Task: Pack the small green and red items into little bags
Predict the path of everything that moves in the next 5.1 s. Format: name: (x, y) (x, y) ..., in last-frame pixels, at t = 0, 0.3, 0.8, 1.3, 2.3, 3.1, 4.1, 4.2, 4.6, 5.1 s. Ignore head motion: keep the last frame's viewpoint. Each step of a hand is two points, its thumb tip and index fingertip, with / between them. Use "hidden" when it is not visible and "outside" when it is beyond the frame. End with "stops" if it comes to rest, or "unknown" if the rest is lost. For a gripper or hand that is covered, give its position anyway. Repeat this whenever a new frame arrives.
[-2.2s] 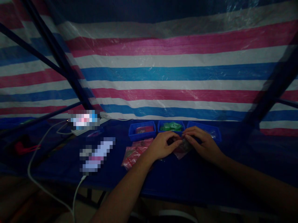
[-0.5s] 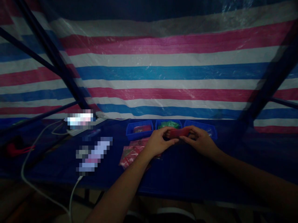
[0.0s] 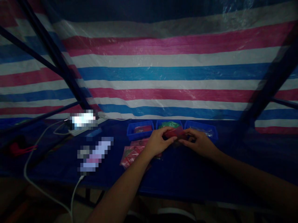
red zip bag of small parts: (176, 134) (178, 134) (183, 132) (178, 136) (136, 117) hidden (143, 129) stops
red zip bag of small parts: (132, 160) (132, 160) (132, 160) (132, 160) (132, 160) (132, 160) (142, 175) (144, 180) (171, 146) (180, 136)
left hand: (177, 139)/(177, 130) (178, 137)/(177, 128) (176, 135)/(174, 129) (176, 139)/(178, 137) (139, 118)/(139, 112) (154, 130)/(150, 127) (138, 206)/(152, 188) (135, 204)/(151, 191) (173, 140)/(175, 133) (178, 136)/(176, 125)
right hand: (181, 141)/(180, 135) (181, 140)/(181, 136) (184, 135)/(186, 133) (184, 136)/(185, 127) (185, 133)/(183, 132) (182, 137)/(181, 138) (180, 141)/(179, 142) (180, 142)/(179, 142) (182, 147)/(178, 135) (184, 135)/(185, 129)

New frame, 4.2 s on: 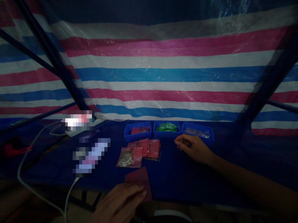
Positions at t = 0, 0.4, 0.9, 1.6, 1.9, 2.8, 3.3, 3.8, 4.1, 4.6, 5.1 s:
red zip bag of small parts: (139, 183) (167, 148) (176, 138) (174, 138) (172, 137) (175, 140) (174, 139) (177, 137) (177, 137) (177, 140) (174, 134)
left hand: (129, 207)/(146, 193) (169, 142)/(171, 135) (175, 138)/(173, 127) (172, 137)/(173, 129) (170, 135)/(170, 126) (179, 148)/(179, 138) (173, 140)/(173, 136) (171, 138)/(171, 132) (182, 151)/(178, 138) (173, 140)/(178, 138) (172, 138)/(169, 128)
right hand: (177, 143)/(175, 144) (178, 149)/(174, 137) (180, 137)/(181, 131) (180, 138)/(181, 129) (180, 139)/(180, 130) (180, 141)/(179, 137) (180, 138)/(182, 130) (181, 137)/(182, 136) (179, 141)/(178, 138) (181, 140)/(179, 131) (184, 134)/(184, 132)

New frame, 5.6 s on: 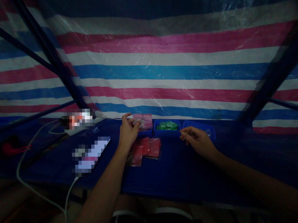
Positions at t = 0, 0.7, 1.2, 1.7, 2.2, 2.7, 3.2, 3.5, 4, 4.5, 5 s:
red zip bag of small parts: (142, 122) (143, 127) (139, 128) stops
red zip bag of small parts: (134, 157) (134, 157) (134, 157) (136, 156) (177, 136) (173, 129) (177, 135) (176, 135) (175, 139) (179, 138) (174, 134)
left hand: (140, 121)/(133, 114) (139, 127)/(139, 125) (143, 132)/(145, 129) (133, 157)/(136, 150) (172, 131)/(175, 128) (169, 130)/(169, 119) (173, 132)/(169, 120) (172, 132)/(170, 122) (178, 140)/(176, 124) (171, 132)/(169, 122) (173, 134)/(174, 135)
right hand: (183, 134)/(180, 133) (181, 135)/(180, 135) (180, 138)/(178, 138) (179, 138)/(177, 139) (179, 144)/(176, 131) (182, 134)/(181, 130) (185, 131)/(186, 125) (185, 131)/(186, 125) (180, 137)/(180, 137) (182, 134)/(184, 133) (182, 135)/(183, 129)

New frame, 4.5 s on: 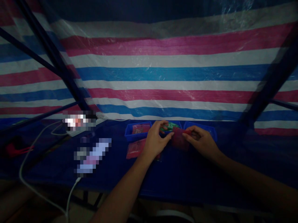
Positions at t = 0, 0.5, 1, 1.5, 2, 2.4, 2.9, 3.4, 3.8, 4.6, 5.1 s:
red zip bag of small parts: (180, 139) (176, 136) (174, 139) (176, 131) (174, 139) (178, 138) (183, 134) (179, 136) (175, 138) (177, 133) (171, 126)
left hand: (173, 133)/(170, 123) (175, 135)/(175, 136) (178, 147)/(179, 140) (173, 133)/(166, 125) (177, 139)/(172, 129) (177, 138)/(173, 127) (177, 138)/(176, 129) (177, 139)/(175, 129) (176, 137)/(175, 128) (176, 137)/(171, 127) (168, 130)/(161, 122)
right hand: (184, 135)/(185, 135) (184, 136)/(184, 130) (182, 140)/(181, 138) (180, 141)/(180, 130) (181, 140)/(180, 133) (183, 138)/(181, 131) (183, 136)/(185, 128) (183, 137)/(184, 131) (183, 137)/(183, 130) (184, 134)/(185, 128) (186, 132)/(187, 128)

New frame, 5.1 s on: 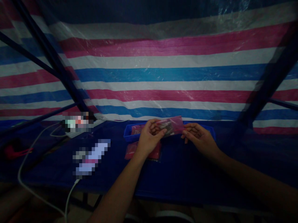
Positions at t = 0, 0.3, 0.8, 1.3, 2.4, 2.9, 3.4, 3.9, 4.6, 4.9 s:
red zip bag of small parts: (169, 126) (136, 122) (144, 127) (139, 130) stops
red zip bag of small parts: (132, 151) (132, 151) (132, 151) (143, 148) (186, 146) (186, 142) (182, 138) (183, 137) (181, 139) (178, 136)
left hand: (167, 131)/(160, 122) (134, 119)/(132, 114) (150, 128)/(147, 125) (143, 150)/(143, 144) (178, 135)/(177, 132) (171, 133)/(174, 129) (170, 134)/(169, 130) (174, 139)/(172, 132) (178, 147)/(177, 145) (173, 136)/(171, 131)
right hand: (184, 132)/(185, 129) (183, 133)/(183, 129) (181, 136)/(180, 133) (180, 138)/(179, 134) (187, 133)/(178, 135) (184, 136)/(183, 133) (190, 127)/(181, 126) (185, 131)/(184, 129) (182, 137)/(181, 133) (184, 133)/(185, 128)

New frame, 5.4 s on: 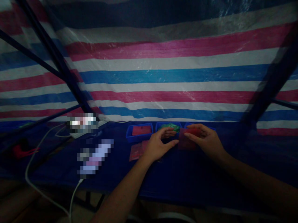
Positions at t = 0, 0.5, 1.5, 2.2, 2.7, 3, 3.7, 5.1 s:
red zip bag of small parts: (189, 138) (182, 140) (177, 133) (178, 145) (146, 124) (147, 129) (144, 129) (142, 130)
red zip bag of small parts: (136, 152) (136, 152) (136, 152) (136, 152) hidden hidden hidden (139, 145)
left hand: (179, 143)/(176, 130) (179, 146)/(179, 135) (170, 133)/(165, 125) (180, 145)/(177, 130) (148, 126)/(151, 119) (147, 131)/(151, 126) (147, 130)/(145, 134) (138, 146)/(140, 141)
right hand: (186, 135)/(188, 128) (184, 138)/(184, 131) (185, 135)/(188, 129) (182, 141)/(180, 137) (184, 138)/(182, 135) (182, 140)/(181, 138) (181, 143)/(179, 142) (182, 142)/(181, 143)

